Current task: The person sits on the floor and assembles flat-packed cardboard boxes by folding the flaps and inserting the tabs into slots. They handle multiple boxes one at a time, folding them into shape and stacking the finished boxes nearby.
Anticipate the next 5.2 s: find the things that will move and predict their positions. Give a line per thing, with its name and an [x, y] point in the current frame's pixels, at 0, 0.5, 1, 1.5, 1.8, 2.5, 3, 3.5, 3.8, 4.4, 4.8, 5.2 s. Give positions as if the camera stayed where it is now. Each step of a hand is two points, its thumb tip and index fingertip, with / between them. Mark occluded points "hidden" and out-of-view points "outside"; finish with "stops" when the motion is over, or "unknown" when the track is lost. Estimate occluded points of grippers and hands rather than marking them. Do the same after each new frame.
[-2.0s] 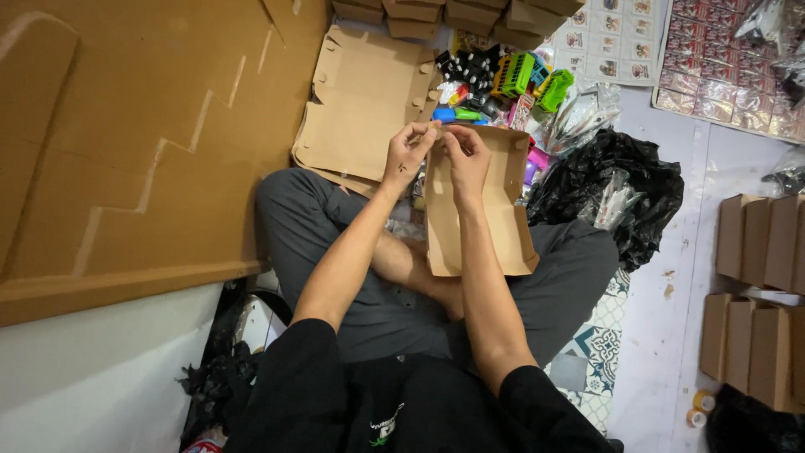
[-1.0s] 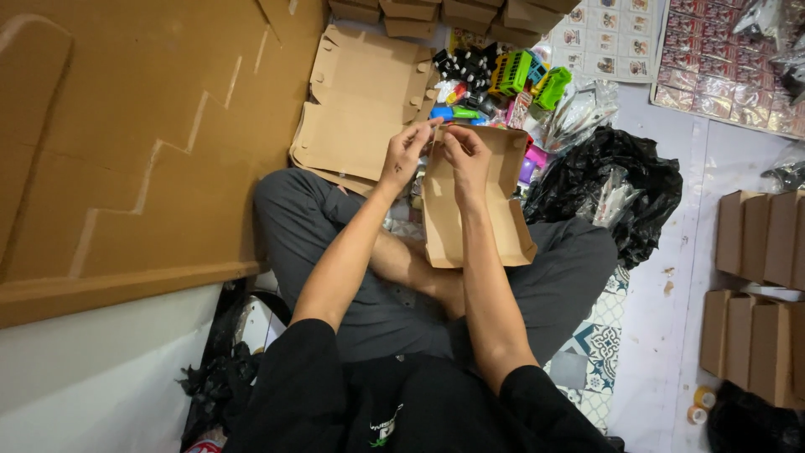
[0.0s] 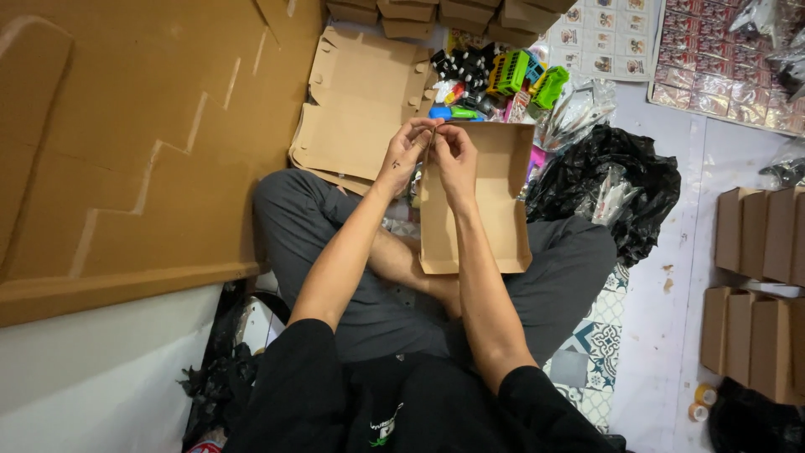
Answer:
brown cardboard box: [475, 198] [476, 199] [470, 199] [472, 193] [469, 192] [443, 151] [457, 121] [449, 119] [440, 122] [436, 129] stops
left hand: [430, 128]/[434, 119] [431, 131]/[434, 121] [424, 124]/[428, 117] [424, 121]/[436, 114] [425, 125]/[432, 115] [378, 108]/[373, 104] [408, 115]/[370, 84] [480, 191]/[484, 177] [470, 185]/[468, 179] [475, 188]/[466, 190] [469, 170]/[463, 170] [468, 173]/[466, 169]
right hand: [437, 138]/[436, 129] [436, 135]/[438, 129] [429, 136]/[431, 134] [429, 133]/[429, 131] [439, 129]/[430, 136] [510, 181]/[511, 162] [520, 158]/[527, 143] [511, 157]/[497, 152] [503, 162]/[490, 164] [487, 172]/[485, 178] [479, 170]/[481, 170] [476, 171]/[482, 168]

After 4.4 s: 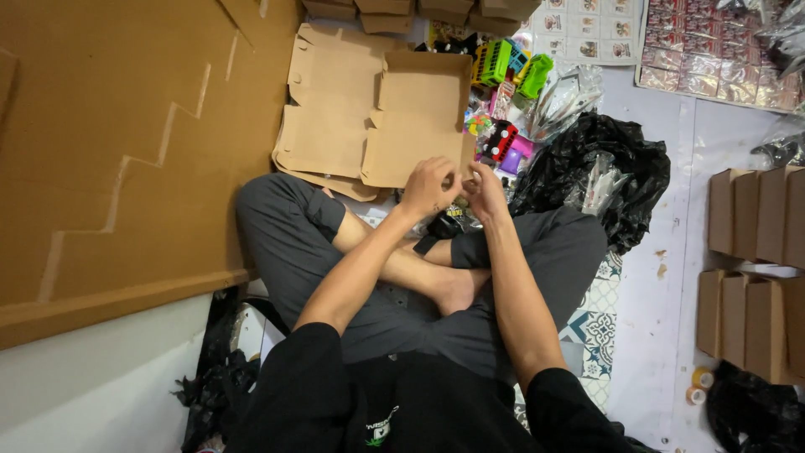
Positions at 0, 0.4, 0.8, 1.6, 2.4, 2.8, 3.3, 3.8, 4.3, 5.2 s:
left hand: [462, 178]/[453, 180] [455, 161]/[449, 161] [454, 164]/[452, 160] [454, 166]/[454, 157] [456, 164]/[455, 156] [454, 165]/[455, 156] [455, 162]/[450, 150] [454, 165]/[454, 156] stops
right hand: [474, 161]/[472, 168] [465, 160]/[467, 160] [463, 161]/[468, 157] [459, 166]/[470, 159] stops

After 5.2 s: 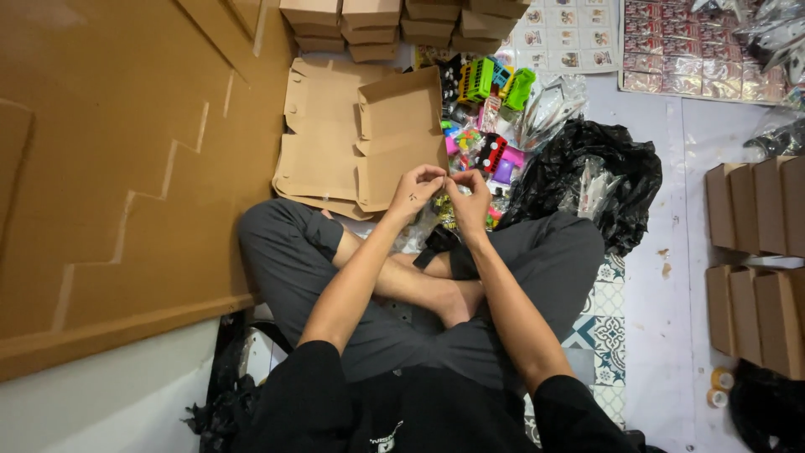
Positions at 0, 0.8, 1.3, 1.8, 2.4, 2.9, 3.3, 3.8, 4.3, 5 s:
brown cardboard box: [401, 140] [419, 145] [464, 177] [475, 210] [462, 212] [457, 215] [458, 214] [474, 209] [482, 201] [481, 202]
left hand: [444, 179]/[445, 170] [465, 137]/[465, 122] [481, 129]/[486, 127] [469, 122]/[473, 111] [454, 137]/[452, 129] [445, 136]/[457, 127] [443, 135]/[454, 126] [436, 133]/[443, 125] [427, 130]/[435, 125] [420, 131]/[431, 134]
right hand: [445, 182]/[453, 178] [469, 141]/[488, 116] [497, 136]/[531, 92] [479, 129]/[490, 116] [463, 140]/[470, 134] [454, 144]/[459, 137] [449, 146]/[451, 141] [445, 145]/[456, 136] [425, 152]/[431, 142] [425, 153]/[425, 150]

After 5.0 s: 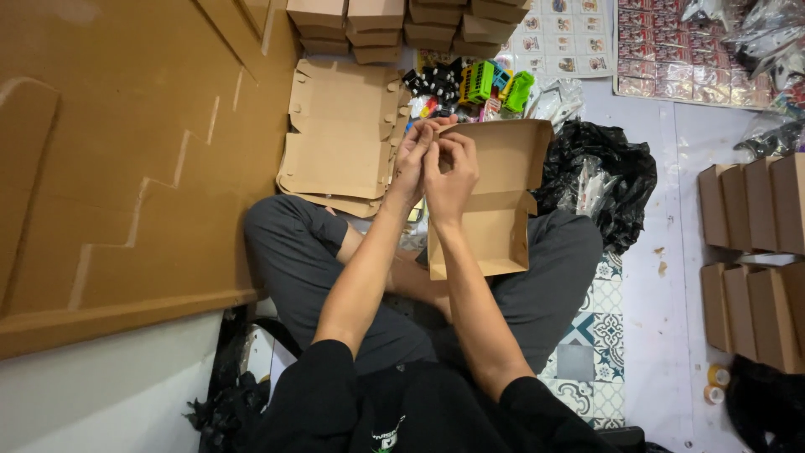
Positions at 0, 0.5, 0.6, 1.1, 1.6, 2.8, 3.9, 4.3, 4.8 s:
brown cardboard box: [485, 195] [479, 204] [477, 204] [461, 206] [457, 202] [435, 209] stops
left hand: [426, 125]/[437, 127] [436, 130]/[449, 133] [435, 131]/[448, 133] [421, 139]/[426, 132] [413, 132]/[421, 134] [480, 152]/[475, 140] [469, 163]/[467, 150] [473, 165]/[467, 156] [476, 165]/[471, 159]
right hand: [432, 145]/[432, 142] [434, 146]/[434, 147] [435, 145]/[435, 147] [472, 145]/[469, 138] [521, 146]/[515, 123] [469, 166]/[486, 146] [481, 161]/[480, 159] stops

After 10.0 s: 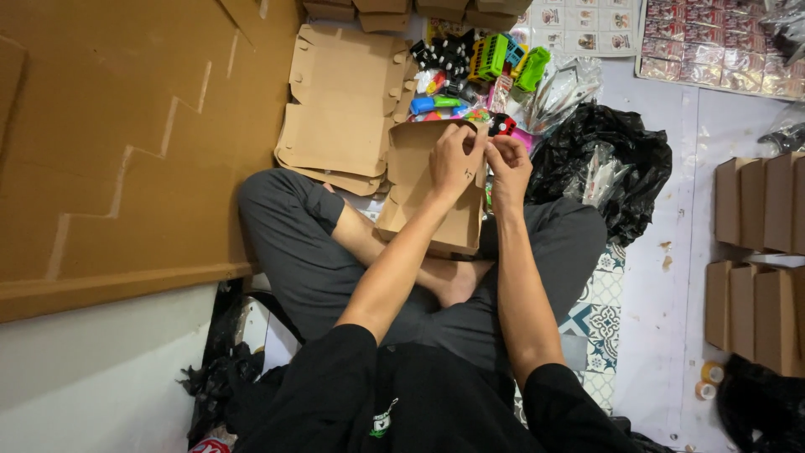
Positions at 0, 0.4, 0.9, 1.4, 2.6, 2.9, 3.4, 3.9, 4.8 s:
brown cardboard box: [431, 187] [429, 179] [449, 177] [444, 153] [444, 134] [448, 132] [443, 130] [441, 132] [446, 143]
left hand: [487, 134]/[476, 144] [482, 123]/[470, 133] [465, 115]/[467, 103] [398, 117]/[392, 115] [414, 126]/[393, 110] [406, 137]/[400, 115] [403, 141]/[401, 116] [395, 119]/[398, 113] [414, 130]/[405, 127]
right hand: [486, 144]/[498, 136] [466, 155]/[477, 129] [494, 145]/[502, 126] [517, 135]/[497, 126] [506, 139]/[503, 119] [508, 139]/[511, 117] [499, 148]/[501, 123] [492, 157]/[489, 132] [490, 140]/[496, 144]

